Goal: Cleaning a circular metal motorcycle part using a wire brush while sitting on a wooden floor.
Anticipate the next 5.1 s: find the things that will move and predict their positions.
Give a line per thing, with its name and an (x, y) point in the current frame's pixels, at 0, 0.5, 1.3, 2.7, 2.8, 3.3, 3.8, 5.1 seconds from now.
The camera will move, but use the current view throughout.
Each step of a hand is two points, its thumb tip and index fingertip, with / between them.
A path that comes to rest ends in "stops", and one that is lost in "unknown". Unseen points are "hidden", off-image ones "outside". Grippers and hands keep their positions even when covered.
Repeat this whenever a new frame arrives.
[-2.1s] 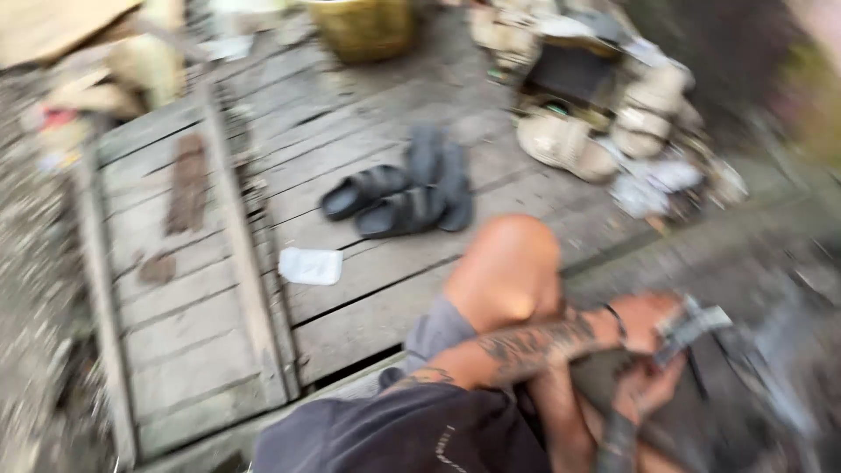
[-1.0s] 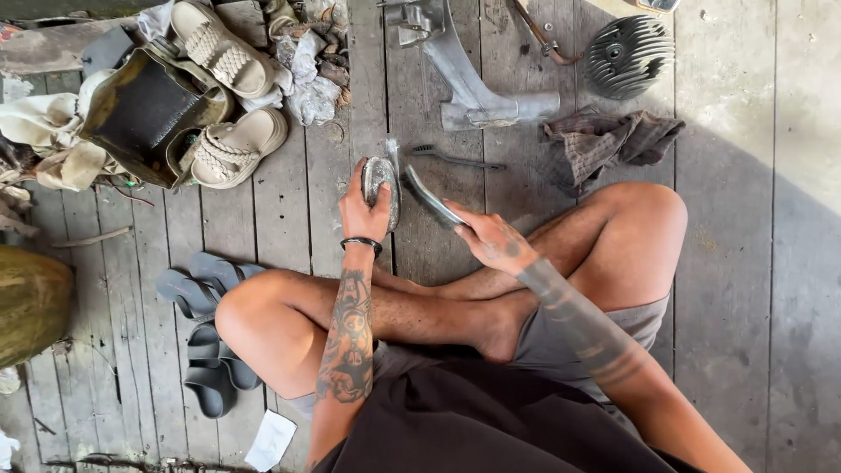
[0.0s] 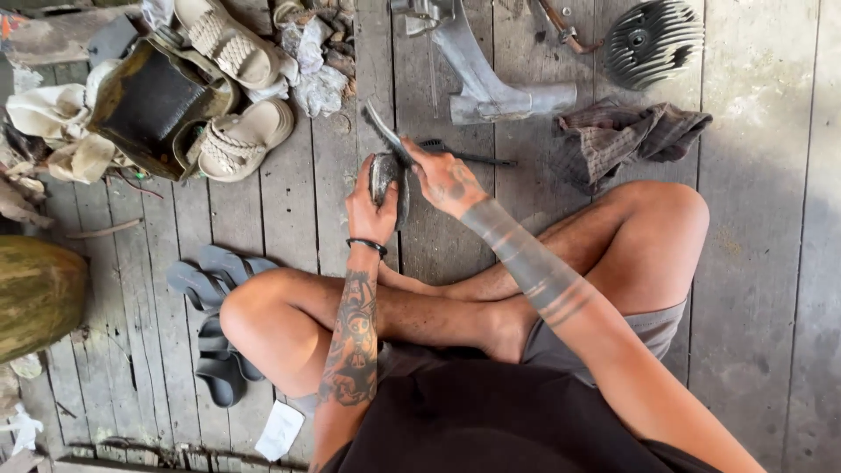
curved metal wire brush: (389, 135) (401, 154) (390, 143) (421, 173) (442, 181) (407, 158) (390, 145) (420, 166)
right hand: (424, 173)/(405, 146) (439, 189)/(421, 160) (426, 173)/(409, 148) (456, 209)/(437, 177) (472, 210)/(456, 180) (441, 192)/(422, 162) (431, 172)/(410, 148) (456, 192)/(444, 173)

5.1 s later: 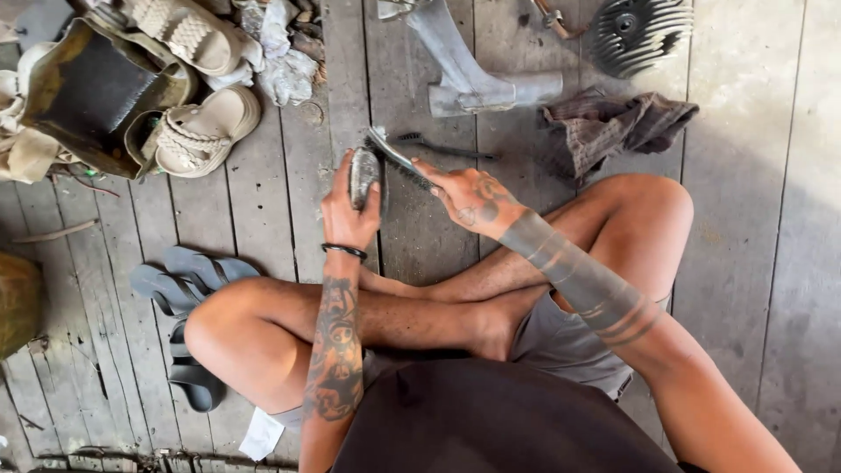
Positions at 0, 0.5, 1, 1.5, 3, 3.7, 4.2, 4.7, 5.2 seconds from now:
curved metal wire brush: (399, 162) (396, 161) (373, 139) (399, 161) (438, 148) (432, 157) (434, 154) (429, 151) (439, 165)
left hand: (375, 184)/(353, 150) (375, 186)/(353, 153) (369, 178)/(351, 145) (371, 178)/(351, 144) (376, 186)/(353, 152) (385, 191)/(361, 149) (387, 195)/(357, 150) (363, 210)/(340, 163) (394, 202)/(360, 168)
right hand: (439, 190)/(426, 168) (432, 188)/(411, 160) (413, 174)/(396, 146) (432, 182)/(409, 151) (463, 185)/(455, 148) (456, 192)/(450, 161) (456, 186)/(453, 162) (459, 185)/(448, 164) (469, 204)/(461, 179)

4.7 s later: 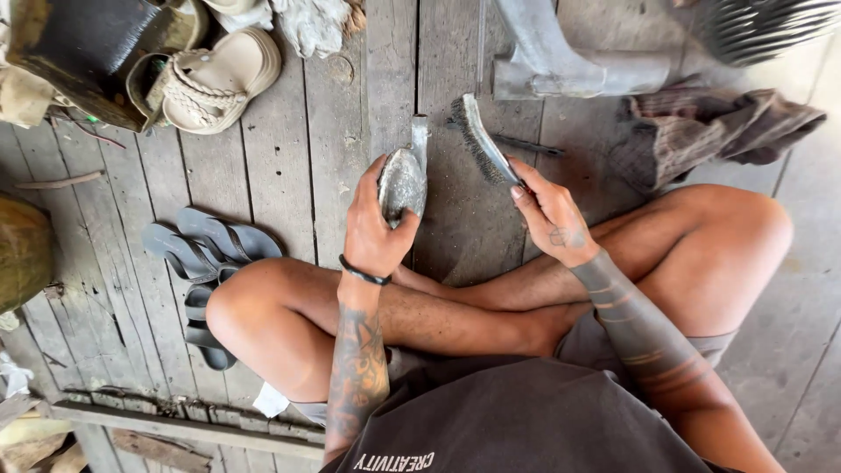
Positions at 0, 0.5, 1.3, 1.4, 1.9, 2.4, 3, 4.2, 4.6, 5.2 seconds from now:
round metal motorcycle cover with pipe stub: (403, 185) (422, 185) (426, 186) (420, 190) (428, 185) (420, 175) (415, 174) (414, 186) (415, 176) (414, 173)
curved metal wire brush: (486, 145) (497, 163) (429, 120) (417, 100) (430, 115) (426, 102) (451, 154) (431, 146) (423, 106) (426, 116)
left hand: (402, 212)/(381, 154) (439, 205)/(403, 161) (441, 210)/(415, 157) (436, 203)/(403, 149) (438, 200)/(411, 145) (432, 193)/(402, 141) stops
right hand: (518, 190)/(506, 162) (526, 212)/(520, 183) (472, 176)/(454, 141) (458, 154)/(450, 110) (469, 166)/(453, 126) (462, 160)/(445, 121) (466, 185)/(462, 152) (467, 198)/(450, 159) (459, 173)/(444, 133) (466, 186)/(449, 145)

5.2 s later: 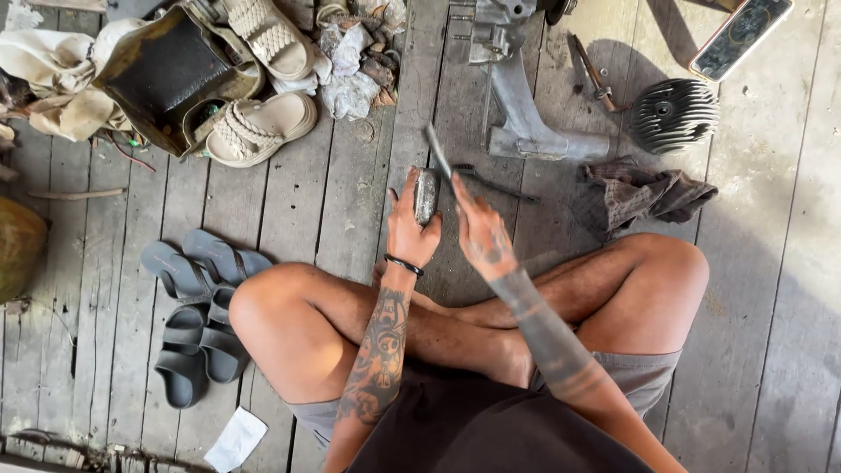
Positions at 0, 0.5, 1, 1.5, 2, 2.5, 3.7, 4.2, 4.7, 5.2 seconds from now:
curved metal wire brush: (440, 155) (439, 161) (439, 134) (431, 160) (439, 156) (440, 135) (437, 165) (440, 176) (438, 144) (442, 163)
right hand: (465, 211)/(455, 178) (463, 213)/(454, 180) (461, 188)/(453, 156) (459, 211)/(449, 176) (460, 207)/(450, 173) (462, 191)/(453, 160) (466, 223)/(455, 187) (465, 225)/(459, 188) (460, 203)/(461, 166) (466, 218)/(461, 184)

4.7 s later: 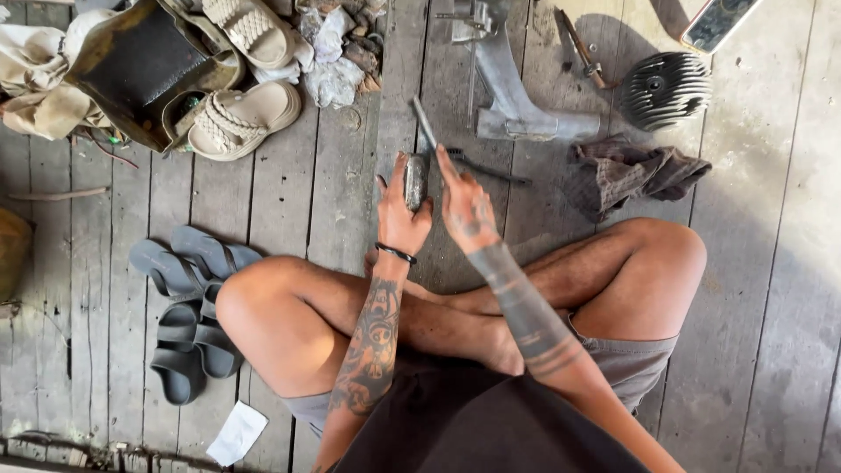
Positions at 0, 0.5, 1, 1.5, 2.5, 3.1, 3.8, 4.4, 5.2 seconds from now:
round metal motorcycle cover with pipe stub: (417, 181) (416, 181) (419, 186) (423, 187) (409, 182) (392, 191) (425, 213) (405, 223) (440, 211)
curved metal wire brush: (426, 129) (431, 148) (430, 157) (437, 110) (462, 186) (473, 177) (475, 179) (475, 174) (490, 180)
left hand: (426, 200)/(405, 155) (426, 198)/(406, 156) (429, 202)/(409, 157) (429, 204)/(414, 159) (410, 196)/(402, 169) (426, 189)/(432, 152) (424, 188)/(425, 153) (423, 188)/(434, 172) (449, 207)/(449, 185)
right hand: (451, 190)/(450, 151) (458, 205)/(451, 170) (457, 208)/(448, 170) (457, 170)/(452, 131) (477, 229)/(479, 195) (485, 223)/(494, 188) (488, 225)/(493, 193) (494, 218)/(488, 197) (524, 212)/(516, 197)

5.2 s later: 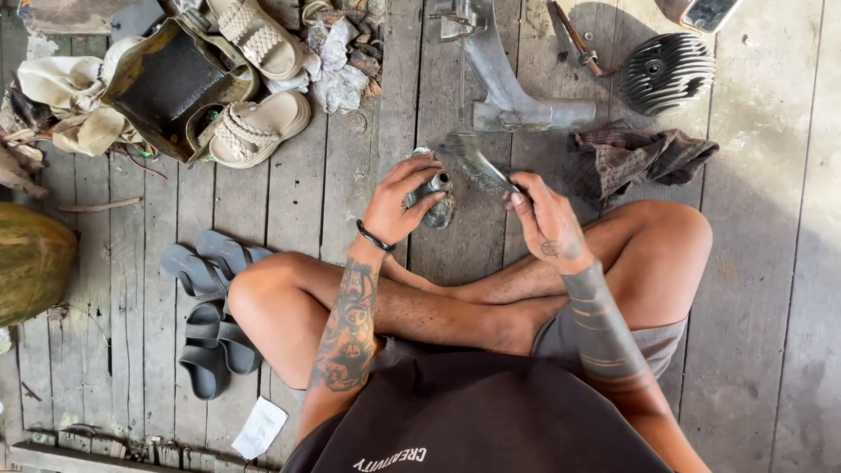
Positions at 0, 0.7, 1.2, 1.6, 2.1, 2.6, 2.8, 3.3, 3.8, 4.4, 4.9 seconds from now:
round metal motorcycle cover with pipe stub: (435, 197) (399, 168) (400, 169) (392, 170) (406, 158) (410, 157) (407, 153) (413, 151) (412, 148) (413, 149) (414, 155)
curved metal wire brush: (482, 164) (484, 185) (450, 206) (461, 193) (462, 188) (442, 178) (440, 173) (448, 168) (446, 167) (439, 183) (443, 206)
left hand: (444, 193)/(443, 171) (377, 180)/(374, 181) (391, 182)/(376, 164) (387, 174)/(371, 139) (402, 185)/(394, 135) (413, 178)/(405, 136) (412, 173)/(403, 134) (420, 167)/(405, 129) (419, 173)/(407, 133) stops
right hand: (516, 194)/(508, 180) (509, 214)/(508, 205) (480, 231)/(473, 212) (490, 225)/(484, 205) (485, 230)/(480, 205) (471, 218)/(459, 190) (463, 207)/(462, 187) (469, 209)/(461, 188) (464, 207)/(455, 191) (468, 211)/(463, 193) (466, 223)/(459, 208)

